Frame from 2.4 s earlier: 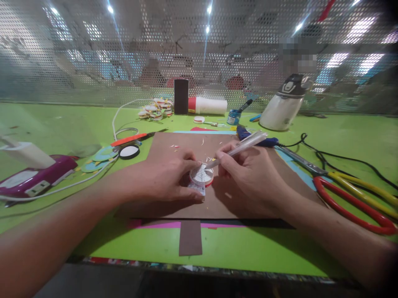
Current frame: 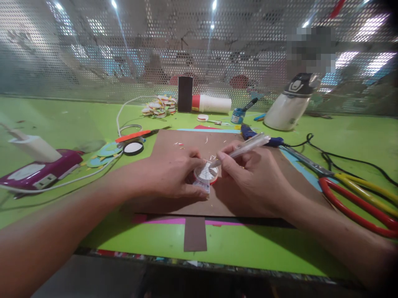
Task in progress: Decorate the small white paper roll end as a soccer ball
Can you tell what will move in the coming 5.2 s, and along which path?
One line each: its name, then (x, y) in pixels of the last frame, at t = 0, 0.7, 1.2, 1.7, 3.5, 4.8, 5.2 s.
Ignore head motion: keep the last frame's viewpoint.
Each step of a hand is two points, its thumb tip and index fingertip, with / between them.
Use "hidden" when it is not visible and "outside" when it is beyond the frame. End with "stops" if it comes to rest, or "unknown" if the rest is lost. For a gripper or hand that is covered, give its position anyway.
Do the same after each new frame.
small clear plastic ruler: (203, 179) (203, 180) (203, 179) (188, 165) (190, 174) (195, 178) (196, 179)
left hand: (209, 193)/(206, 178) (208, 194)/(205, 179) (207, 194)/(204, 180) (200, 175)/(194, 154) (200, 188)/(198, 160) (199, 194)/(198, 175) (201, 194)/(197, 176)
right hand: (218, 153)/(225, 173) (218, 157)/(227, 176) (223, 153)/(233, 178) (223, 152)/(216, 150) unknown

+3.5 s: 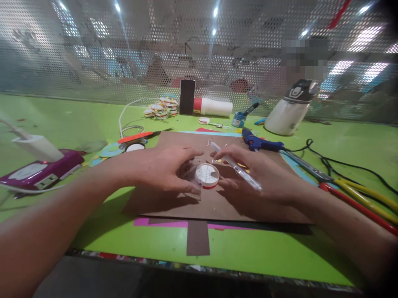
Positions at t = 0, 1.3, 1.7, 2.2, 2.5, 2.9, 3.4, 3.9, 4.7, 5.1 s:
small clear plastic ruler: (192, 176) (198, 181) stops
left hand: (203, 191)/(200, 162) (202, 197)/(200, 177) stops

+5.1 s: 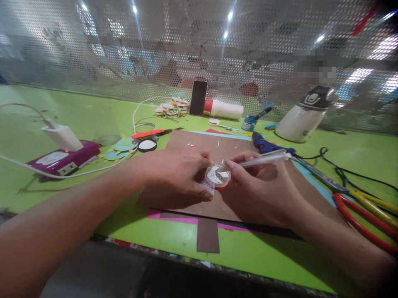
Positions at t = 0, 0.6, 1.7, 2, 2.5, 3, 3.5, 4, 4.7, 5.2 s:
right hand: (225, 160)/(228, 172) (224, 161)/(227, 174) (224, 161)/(228, 172) (224, 162)/(229, 172) (226, 160)/(229, 171) (224, 161)/(229, 172) (224, 163)/(227, 174) (224, 164)/(227, 177) (224, 164)/(229, 178) (229, 160)/(236, 174)

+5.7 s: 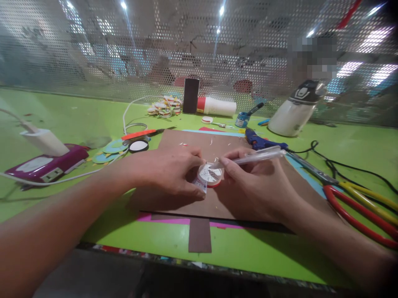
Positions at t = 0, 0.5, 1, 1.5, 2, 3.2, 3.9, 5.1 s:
round white paper roll end with red rim: (210, 175) (210, 173) (210, 173) (210, 173) (210, 173) (210, 175) (210, 175) (207, 163)
translucent white pen: (248, 159) (261, 152) (260, 159) (263, 152) (255, 159) (229, 177) (282, 135) (271, 143)
small clear plastic ruler: (201, 180) (190, 168) (188, 167) (188, 163) (180, 161) hidden hidden hidden
left hand: (205, 194)/(201, 179) (199, 184)/(197, 160) (197, 180)/(200, 149) (197, 174)/(199, 145) (183, 174)/(191, 147) (207, 188)/(205, 171) (214, 193)/(215, 167) (209, 179)/(204, 158)
right hand: (218, 158)/(222, 168) (226, 149)/(231, 161) (233, 151)/(228, 154) (236, 147)/(231, 145) (229, 155)/(225, 151) (206, 186)/(209, 171) (252, 125)/(236, 139) (242, 142)/(238, 140)

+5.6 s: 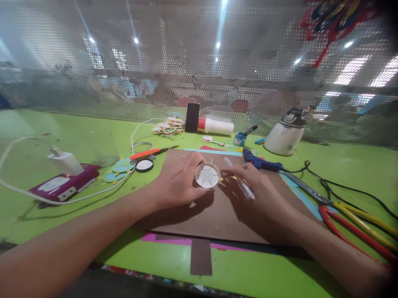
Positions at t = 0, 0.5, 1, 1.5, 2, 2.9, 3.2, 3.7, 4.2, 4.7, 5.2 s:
round white paper roll end with red rim: (207, 175) (203, 169) (204, 170) (213, 178) (221, 181) (210, 172) (211, 171) (214, 174) (215, 179) (204, 177) (208, 168)
translucent white pen: (240, 180) (227, 188) (224, 202) stops
left hand: (208, 187)/(203, 171) (206, 178)/(201, 165) (210, 180)/(206, 165) (221, 192)/(211, 167) (215, 191)/(219, 168) (211, 183)/(204, 171) (210, 182)/(205, 170) (213, 184)/(210, 167) (213, 189)/(217, 163) (208, 191)/(200, 177) (212, 180)/(206, 166)
right hand: (226, 181)/(220, 172) (229, 189)/(214, 175) (226, 187)/(220, 179) (220, 180)/(210, 170) (228, 174)/(215, 169) (230, 170)/(227, 185) (229, 172)/(220, 171) (227, 177)/(223, 192) (223, 175)/(226, 193) (233, 167)/(223, 168) (238, 170)/(227, 164)

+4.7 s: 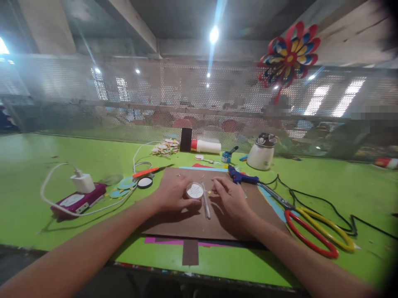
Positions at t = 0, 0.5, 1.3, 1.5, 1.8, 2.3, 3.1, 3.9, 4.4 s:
round white paper roll end with red rim: (195, 190) (197, 182) (199, 182) (199, 184) (199, 186) (196, 183) (192, 178) (199, 197) (200, 200)
translucent white pen: (206, 202) (206, 202) (206, 202) (206, 202) (206, 202) (206, 202) (216, 198) (235, 183) (236, 182)
left hand: (198, 202)/(192, 191) (201, 193)/(197, 182) (203, 190)/(203, 176) (204, 194)/(203, 179) (202, 197)/(201, 181) unknown
right hand: (216, 181)/(209, 182) (220, 184)/(213, 179) (203, 179)/(203, 175) (203, 181)/(204, 181) (218, 181)/(216, 187) (209, 196)/(204, 193) (212, 197)/(212, 195) (225, 168)/(230, 178) (222, 173)/(226, 178)

